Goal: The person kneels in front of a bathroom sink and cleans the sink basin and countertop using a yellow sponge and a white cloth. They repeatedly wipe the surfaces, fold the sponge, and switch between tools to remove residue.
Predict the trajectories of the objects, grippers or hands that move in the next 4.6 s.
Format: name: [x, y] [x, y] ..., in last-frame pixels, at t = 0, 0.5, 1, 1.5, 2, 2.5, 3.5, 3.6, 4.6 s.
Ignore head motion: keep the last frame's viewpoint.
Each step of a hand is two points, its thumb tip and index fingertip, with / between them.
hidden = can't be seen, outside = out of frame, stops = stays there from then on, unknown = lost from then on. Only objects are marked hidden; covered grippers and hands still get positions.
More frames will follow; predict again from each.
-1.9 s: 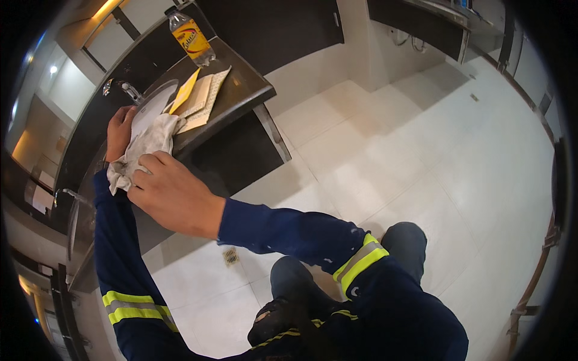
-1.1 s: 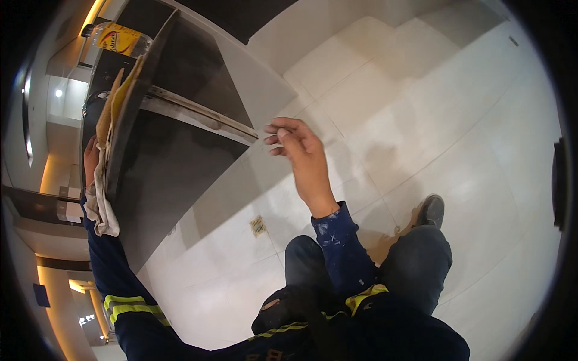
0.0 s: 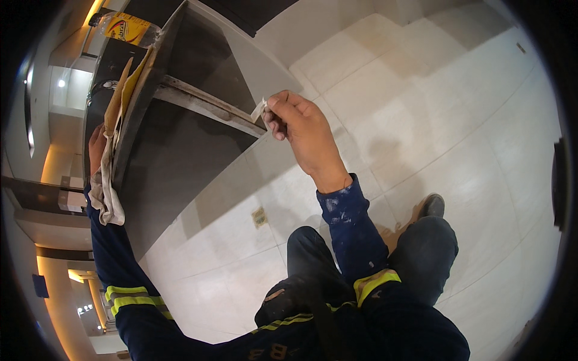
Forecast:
strip of masking tape: [217, 102] [211, 79] [87, 138] hidden [86, 194] [105, 186] stops
strip of masking tape: [208, 111] [208, 111] [208, 111] [208, 111] [208, 111] [208, 111] [232, 104] [233, 105] [225, 101]
left hand: [104, 129]/[108, 124] [109, 123]/[113, 118] [113, 114]/[117, 111] [37, 161]/[38, 129] [81, 187]/[83, 176] [96, 172]/[98, 163] [95, 181]/[101, 171] stops
right hand: [273, 100]/[268, 108] [273, 29]/[263, 41] outside unknown

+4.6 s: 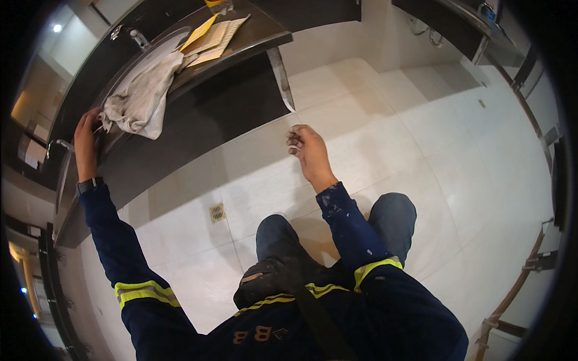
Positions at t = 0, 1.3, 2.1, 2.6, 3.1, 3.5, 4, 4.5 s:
strip of masking tape: [281, 79] [281, 79] [277, 77] [278, 78] [277, 76] [280, 77] [286, 76] [310, 67]
right hand: [296, 127]/[292, 126] [290, 117]/[299, 110] [291, 113]/[290, 116] [295, 113]/[295, 115] [300, 111]/[298, 112] [301, 106]/[300, 106] [315, 93]/[313, 92] [350, 98]/[355, 88]

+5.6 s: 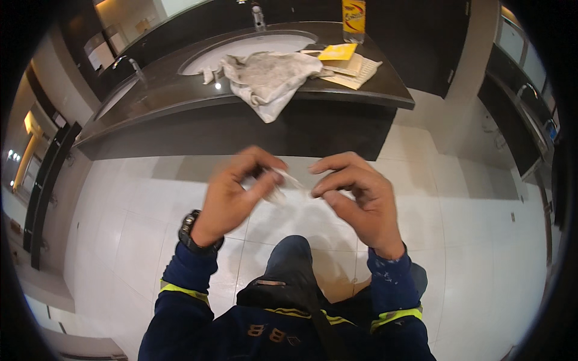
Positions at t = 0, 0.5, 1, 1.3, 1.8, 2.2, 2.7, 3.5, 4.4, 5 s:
strip of masking tape: [285, 180] [204, 78] [195, 78] hidden hidden hidden hidden hidden hidden hidden
folded yellow sanding pad: [337, 52] [337, 52] [339, 53] [365, 27] [421, 160] [396, 149] [384, 116] [382, 135] [380, 114] [386, 171]
left hand: [270, 173]/[279, 160] [204, 71]/[200, 71] [190, 58]/[189, 49] [288, 36]/outside [410, 161]/[401, 152] outside [351, 7]/[340, 4] [351, 5]/[339, 1] [335, 5]/outside [334, 12]/[327, 7]
right hand: [332, 197]/[327, 189] [400, 140]/[398, 128] [359, 59]/[349, 46] [382, 24]/[377, 15] [448, 169]/[429, 130] [386, 165]/[407, 149] [370, 118]/[407, 106] [363, 135]/[401, 130] [356, 120]/[402, 111] [385, 168]/[397, 158]

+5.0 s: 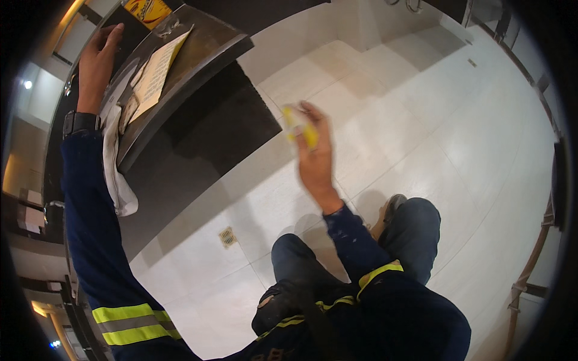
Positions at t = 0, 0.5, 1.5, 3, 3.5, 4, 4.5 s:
folded yellow sanding pad: [301, 128] [286, 123] [275, 113] [269, 116] [252, 82] [247, 97] [267, 93]
left hand: [120, 28]/[118, 28] [111, 25]/[113, 32] [109, 23]/[112, 31] [112, 26]/[112, 32] [116, 23]/[116, 28] [105, 29]/[110, 33] [105, 31]/[109, 34]
right hand: [297, 127]/[302, 105] [280, 118]/[283, 106] [252, 100]/[265, 83] [243, 98]/[257, 87] [229, 81]/[232, 61] [232, 90]/[238, 59] [262, 101]/[275, 72]

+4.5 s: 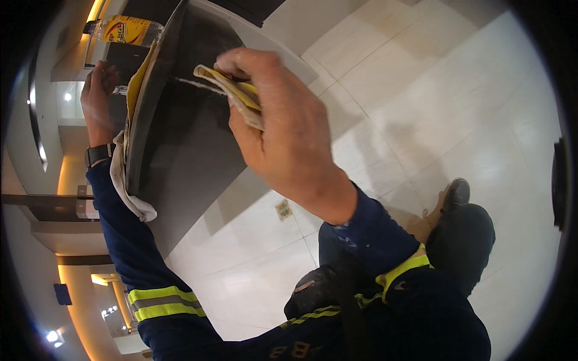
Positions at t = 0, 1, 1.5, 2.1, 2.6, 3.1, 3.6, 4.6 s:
folded yellow sanding pad: [235, 94] [215, 80] [330, 41] outside [373, 134] [417, 128] [375, 136] [392, 162]
left hand: [98, 66]/[108, 61] [113, 50]/[120, 47] [100, 58]/[99, 54] [62, 62]/[111, 24] [348, 127]/[352, 109] [376, 145]/[351, 74] [352, 157]/[343, 123] [344, 157]/[363, 159]
right hand: [237, 102]/[232, 68] [209, 96]/[209, 48] outside [374, 89]/[404, 141] [386, 97]/[382, 31] [424, 172]/[432, 148] [385, 214]/[381, 135] [423, 82]/[420, 107]

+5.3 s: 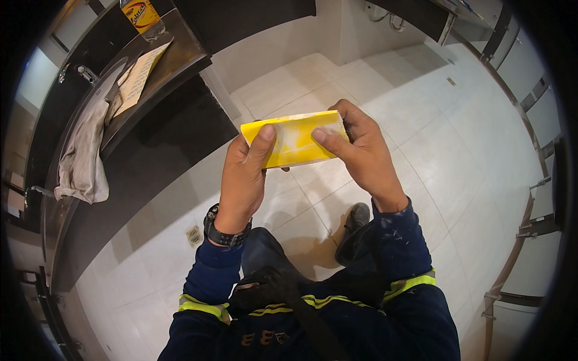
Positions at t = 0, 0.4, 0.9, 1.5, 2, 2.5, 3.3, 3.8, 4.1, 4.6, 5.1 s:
folded yellow sanding pad: [294, 140] [305, 146] [301, 147] [302, 167] [281, 144] [275, 155] [218, 120] [188, 105] [216, 132] [230, 133] [230, 134]
left hand: [264, 121]/[281, 128] [279, 127]/[287, 134] [278, 121]/[285, 128] [292, 145]/[275, 154] [259, 156]/[247, 164] [245, 164]/[236, 179] [78, 10]/[73, 19] [90, 37]/[96, 40] [94, 37]/[98, 42] [86, 41]/[93, 46] [87, 40]/[94, 45]
right hand: [317, 132]/[322, 129] [330, 109]/[321, 130] [325, 116]/[323, 126] [309, 137]/[322, 140] [284, 123]/[296, 116] [297, 117]/[297, 111] [227, 86]/[234, 80] [201, 69]/[211, 68] [218, 109]/[230, 110] [229, 105]/[238, 101] [234, 126]/[239, 105]

